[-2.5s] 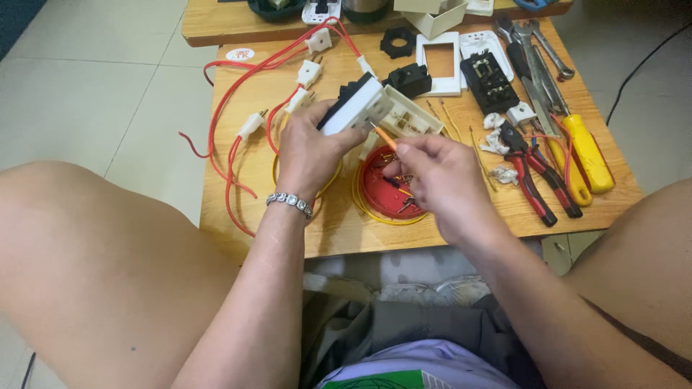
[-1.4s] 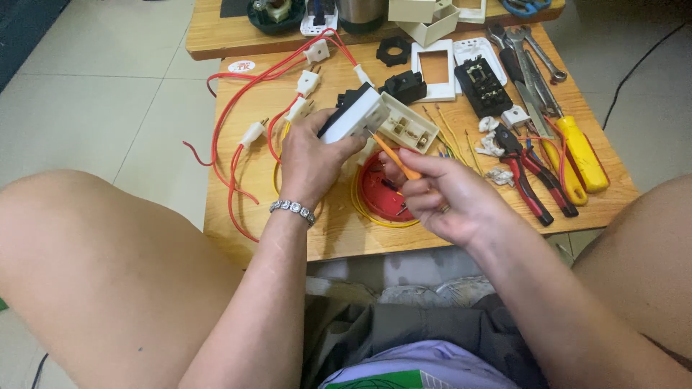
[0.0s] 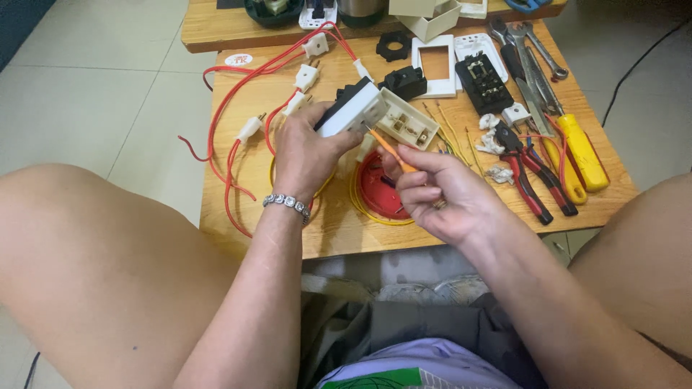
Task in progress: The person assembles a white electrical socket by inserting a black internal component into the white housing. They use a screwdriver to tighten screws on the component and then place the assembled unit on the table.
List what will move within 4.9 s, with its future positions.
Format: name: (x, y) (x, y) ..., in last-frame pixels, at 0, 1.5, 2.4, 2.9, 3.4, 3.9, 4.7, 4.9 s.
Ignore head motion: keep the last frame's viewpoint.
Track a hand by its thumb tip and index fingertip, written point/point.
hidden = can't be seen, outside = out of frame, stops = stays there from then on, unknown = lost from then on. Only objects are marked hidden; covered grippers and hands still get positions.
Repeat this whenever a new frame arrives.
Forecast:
white three-outlet socket with black back: (353, 110) (354, 109) (378, 134) (406, 107) (401, 110) (343, 91) (341, 97) (346, 96)
small orange screwdriver: (393, 152) (395, 151) (418, 108) (452, 130) (448, 130) (414, 131) (378, 184) (376, 186)
left hand: (360, 136)/(343, 109) (364, 135)/(349, 108) (392, 151)/(374, 123) (363, 102)/(364, 108) (389, 121)/(366, 104) (336, 109)/(313, 94) (334, 110)/(317, 92) (339, 110)/(323, 91)
right hand: (398, 152)/(393, 148) (404, 147)/(399, 147) (399, 119)/(399, 110) (439, 92)/(433, 111) (430, 96)/(429, 111) (404, 144)/(403, 145) (381, 200)/(378, 195) (380, 199)/(375, 205)

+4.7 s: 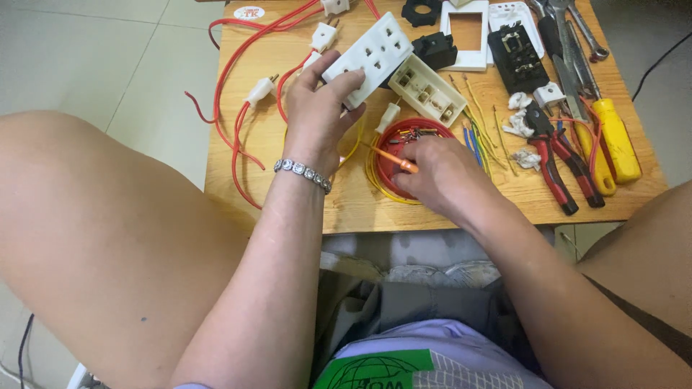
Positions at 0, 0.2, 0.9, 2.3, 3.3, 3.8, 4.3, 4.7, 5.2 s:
white three-outlet socket with black back: (368, 59) (374, 59) (377, 63) (420, 83) (434, 87) (432, 79) (391, 68) (389, 66) (391, 74)
small orange screwdriver: (398, 161) (395, 163) (399, 163) (469, 71) (454, 81) (503, 69) (457, 84) (423, 107) (421, 110)
left hand: (360, 74)/(340, 53) (366, 74)/(347, 52) (368, 76)/(349, 54) (419, 97)/(397, 67) (429, 94)/(410, 71) (409, 86)/(406, 63) (388, 78)/(366, 55) (390, 85)/(365, 52) (383, 96)/(372, 55)
right hand: (400, 178)/(396, 173) (400, 177)/(393, 183) (405, 173)/(403, 172) (440, 86)/(447, 76) (433, 102)/(437, 87) (474, 73)/(492, 63) (451, 100)/(459, 73) (428, 122)/(423, 93) (427, 126)/(420, 109)

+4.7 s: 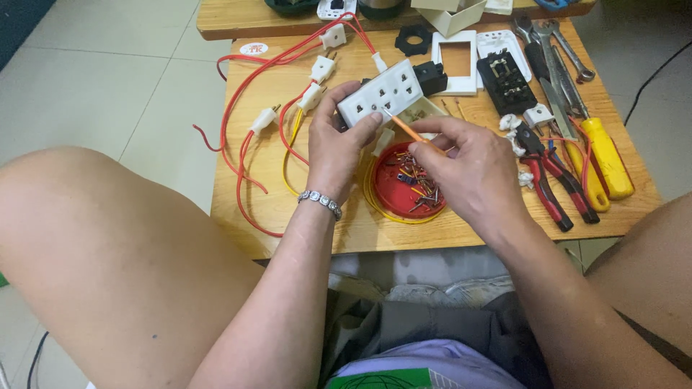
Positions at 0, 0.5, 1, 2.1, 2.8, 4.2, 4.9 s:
white three-outlet socket with black back: (381, 96) (383, 103) (386, 104) (388, 100) (390, 99) (425, 109) (426, 107)
small orange screwdriver: (412, 133) (410, 136) (407, 136) (411, 139) (405, 136) (479, 102) (480, 102)
left hand: (382, 113)/(358, 83) (376, 123)/(364, 86) (377, 125)/(370, 87) (377, 125)/(376, 89) (380, 125)/(379, 80) (421, 126)/(387, 99) (427, 126)/(413, 113)
right hand: (417, 147)/(411, 121) (416, 151)/(410, 135) (415, 147)/(410, 134) (412, 152)/(417, 144) (417, 147)/(406, 154) (444, 96)/(453, 104) (448, 91)/(451, 99)

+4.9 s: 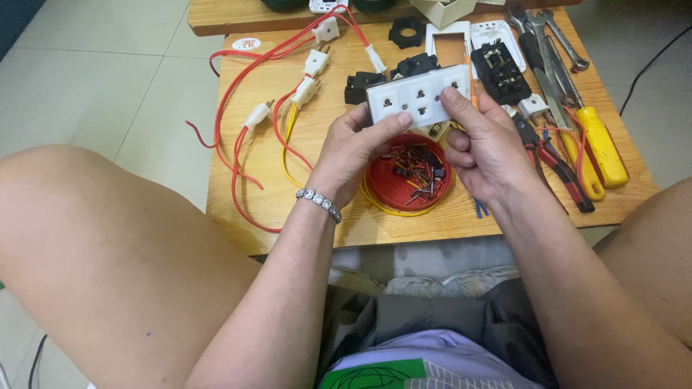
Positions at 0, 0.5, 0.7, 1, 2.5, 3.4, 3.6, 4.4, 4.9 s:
white three-outlet socket with black back: (419, 99) (417, 102) (417, 102) (381, 88) stops
small orange screwdriver: (474, 93) (470, 95) (471, 96) (438, 103) (412, 141) (402, 129) (412, 141) (402, 133) (417, 142)
left hand: (422, 118)/(407, 106) (415, 122)/(401, 111) (414, 121)/(401, 111) (389, 104)/(373, 99) (378, 114)/(359, 94) stops
right hand: (441, 83)/(445, 91) (440, 88)/(440, 96) (440, 89)/(444, 97) (430, 116)/(428, 99) (417, 132)/(408, 135) (406, 142)/(400, 138) (420, 140)/(413, 140) (395, 151)/(402, 126) (420, 136)/(411, 133)

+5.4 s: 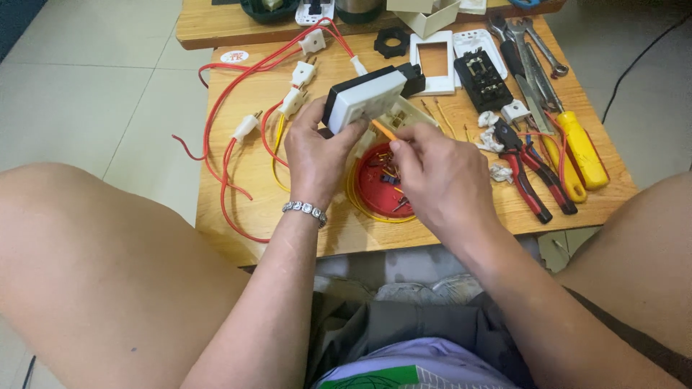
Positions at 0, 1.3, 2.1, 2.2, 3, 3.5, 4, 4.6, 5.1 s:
small orange screwdriver: (388, 134) (395, 152) (399, 152) (398, 152) (388, 143) (401, 151) (389, 143) (387, 142) (410, 160)
right hand: (395, 147)/(395, 143) (401, 151)/(387, 147) (402, 151)/(387, 150) (409, 148)/(397, 148) (386, 161)/(390, 147) (403, 147)/(390, 151) (391, 157)/(384, 141) (396, 148)/(387, 145) (390, 148)/(392, 141)

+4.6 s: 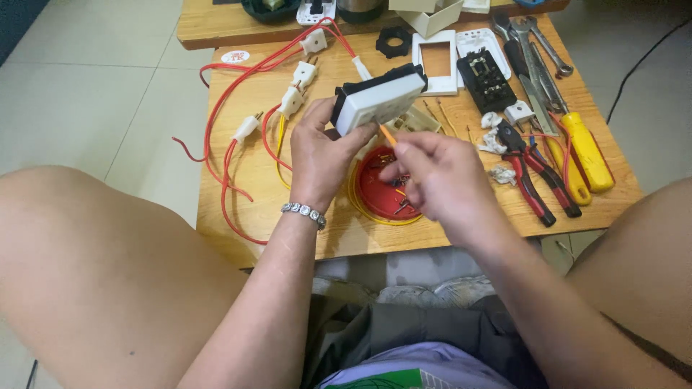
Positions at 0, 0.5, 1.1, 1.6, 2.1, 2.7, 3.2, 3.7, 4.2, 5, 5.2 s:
white three-outlet socket with black back: (378, 100) (372, 99) (373, 98) (373, 93) (376, 97) (378, 96) (376, 99) (365, 93) (395, 100) (331, 115) (332, 114)
small orange screwdriver: (391, 139) (414, 157) (402, 147) (395, 137) (402, 149) (404, 148) (390, 138) (405, 161) (462, 108) (414, 126) (384, 125)
left hand: (372, 128)/(354, 101) (369, 122)/(350, 99) (368, 123)/(349, 97) (369, 118)/(350, 94) (371, 123)/(351, 93) (372, 123)/(352, 93) (371, 128)/(352, 98) (366, 118)/(354, 108) (389, 116)/(382, 113) (356, 108)/(332, 97) (360, 108)/(336, 94)
right hand: (401, 145)/(391, 142) (395, 145)/(397, 138) (405, 138)/(399, 138) (394, 155)/(389, 131) (401, 143)/(390, 139) (411, 140)/(392, 139) (391, 153)/(390, 138) (387, 136)/(374, 140) (425, 100)/(431, 102) (413, 143)/(416, 107) (404, 141)/(399, 117)

